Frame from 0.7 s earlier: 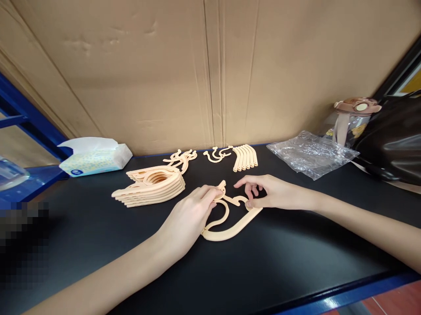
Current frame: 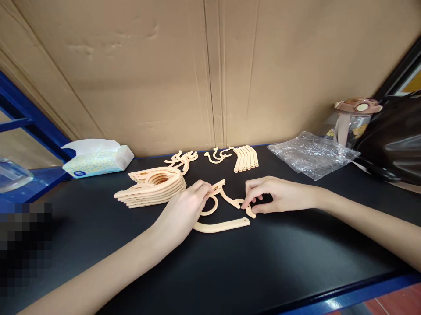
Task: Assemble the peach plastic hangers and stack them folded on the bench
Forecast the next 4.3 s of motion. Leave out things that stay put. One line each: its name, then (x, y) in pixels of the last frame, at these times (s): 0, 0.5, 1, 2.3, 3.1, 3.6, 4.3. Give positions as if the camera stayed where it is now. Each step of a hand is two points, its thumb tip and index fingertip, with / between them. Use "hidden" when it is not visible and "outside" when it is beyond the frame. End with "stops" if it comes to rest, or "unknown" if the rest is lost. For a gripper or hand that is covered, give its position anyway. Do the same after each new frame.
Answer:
peach folding hanger: (209, 213) (209, 212) (215, 219) (219, 200) (222, 200) (225, 201) (228, 205)
small notched peach hanger extension: (237, 203) (249, 210) (249, 199) (241, 192) (247, 194) (243, 198) (256, 187)
left hand: (207, 194)/(214, 196) (202, 196)/(213, 195) (216, 199)/(222, 197) (226, 207)/(219, 212) (229, 211)/(233, 202) (230, 212)/(231, 212) (231, 215)/(231, 216)
right hand: (253, 212)/(244, 214) (250, 216)/(250, 216) (244, 203)/(252, 201) (243, 192)/(240, 198) (240, 200)/(248, 208) (242, 202)/(250, 207) (246, 203)/(249, 207)

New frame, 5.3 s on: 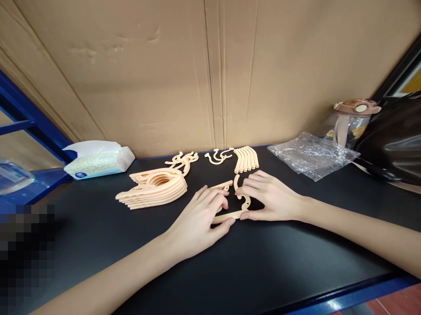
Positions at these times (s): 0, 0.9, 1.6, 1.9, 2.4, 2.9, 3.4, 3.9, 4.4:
peach folding hanger: (228, 208) (221, 215) (220, 208) (221, 205) (223, 202) (237, 204) (234, 205) (234, 204) (233, 195)
small notched peach hanger extension: (241, 194) (237, 201) (225, 211) hidden hidden hidden hidden hidden hidden
left hand: (234, 221)/(228, 215) (218, 197)/(222, 192) (215, 190)/(221, 179) (215, 192)/(220, 181) (203, 198)/(222, 185) (221, 203)/(222, 184) (216, 199)/(223, 184) (231, 216)/(227, 183) (229, 211)/(228, 180)
right hand: (239, 217)/(240, 199) (243, 230)/(240, 209) (250, 218)/(239, 221) (250, 208)/(238, 214) (249, 197)/(236, 197) (246, 193)/(239, 193) (243, 188)/(241, 188) (242, 207)/(232, 196) (241, 185)/(246, 192)

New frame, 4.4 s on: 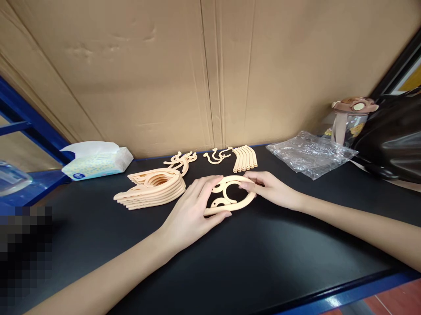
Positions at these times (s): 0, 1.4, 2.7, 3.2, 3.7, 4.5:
peach folding hanger: (231, 194) (230, 195) (152, 175) stops
left hand: (228, 211)/(226, 179) (227, 211)/(229, 175) (153, 183)/(152, 153) (154, 184)/(154, 155) (152, 185)/(148, 156) (182, 184)/(187, 157)
right hand: (239, 185)/(245, 191) (247, 178)/(241, 193) (244, 176)/(237, 196) (244, 177)/(238, 197) (243, 177)/(238, 197) (241, 186)/(239, 199)

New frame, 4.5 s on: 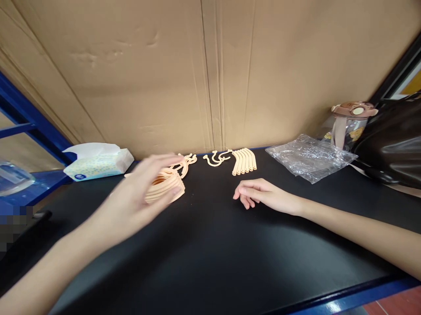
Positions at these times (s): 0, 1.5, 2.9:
pair of curved peach hanger arms: (252, 157) (260, 158) (224, 193)
right hand: (239, 190)/(237, 202) (259, 165)/(265, 161) (248, 199)/(233, 200)

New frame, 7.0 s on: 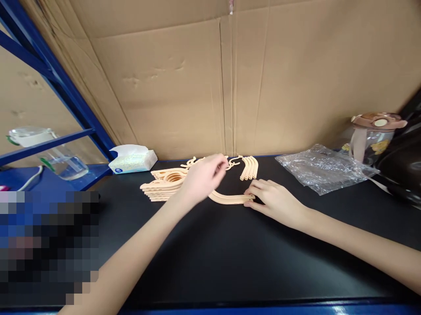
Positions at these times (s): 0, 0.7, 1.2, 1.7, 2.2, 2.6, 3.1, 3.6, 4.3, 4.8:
left hand: (226, 164)/(227, 170) (228, 208)/(231, 203) (226, 209)/(229, 204) (229, 208)/(230, 209) (224, 201)/(229, 199) (225, 202)/(230, 201) (226, 203)/(230, 199) (225, 204)/(229, 199) (224, 202)/(233, 198) (220, 203)/(232, 200)
right hand: (246, 201)/(248, 201) (253, 203)/(248, 203) (254, 207)/(246, 205) (253, 203)/(250, 202) (246, 204)/(245, 203) (246, 204)/(246, 198) (247, 203)/(241, 198) (252, 202)/(248, 203) stops

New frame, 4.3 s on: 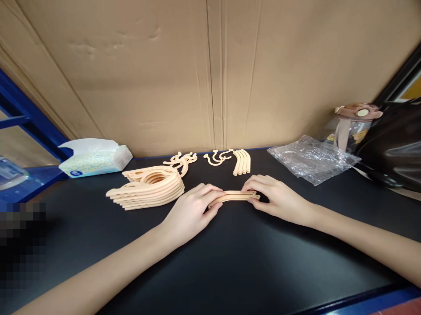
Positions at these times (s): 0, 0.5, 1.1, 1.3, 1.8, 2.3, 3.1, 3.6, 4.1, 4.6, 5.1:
right hand: (251, 198)/(244, 197) (250, 196)/(244, 197) (249, 196)/(243, 197) (248, 196)/(243, 197) (248, 198)/(243, 197) (246, 197)/(241, 193) (175, 162)/(191, 157) (187, 161)/(190, 156) (186, 162)/(188, 159) (194, 155)/(193, 151) (184, 170)/(184, 163)

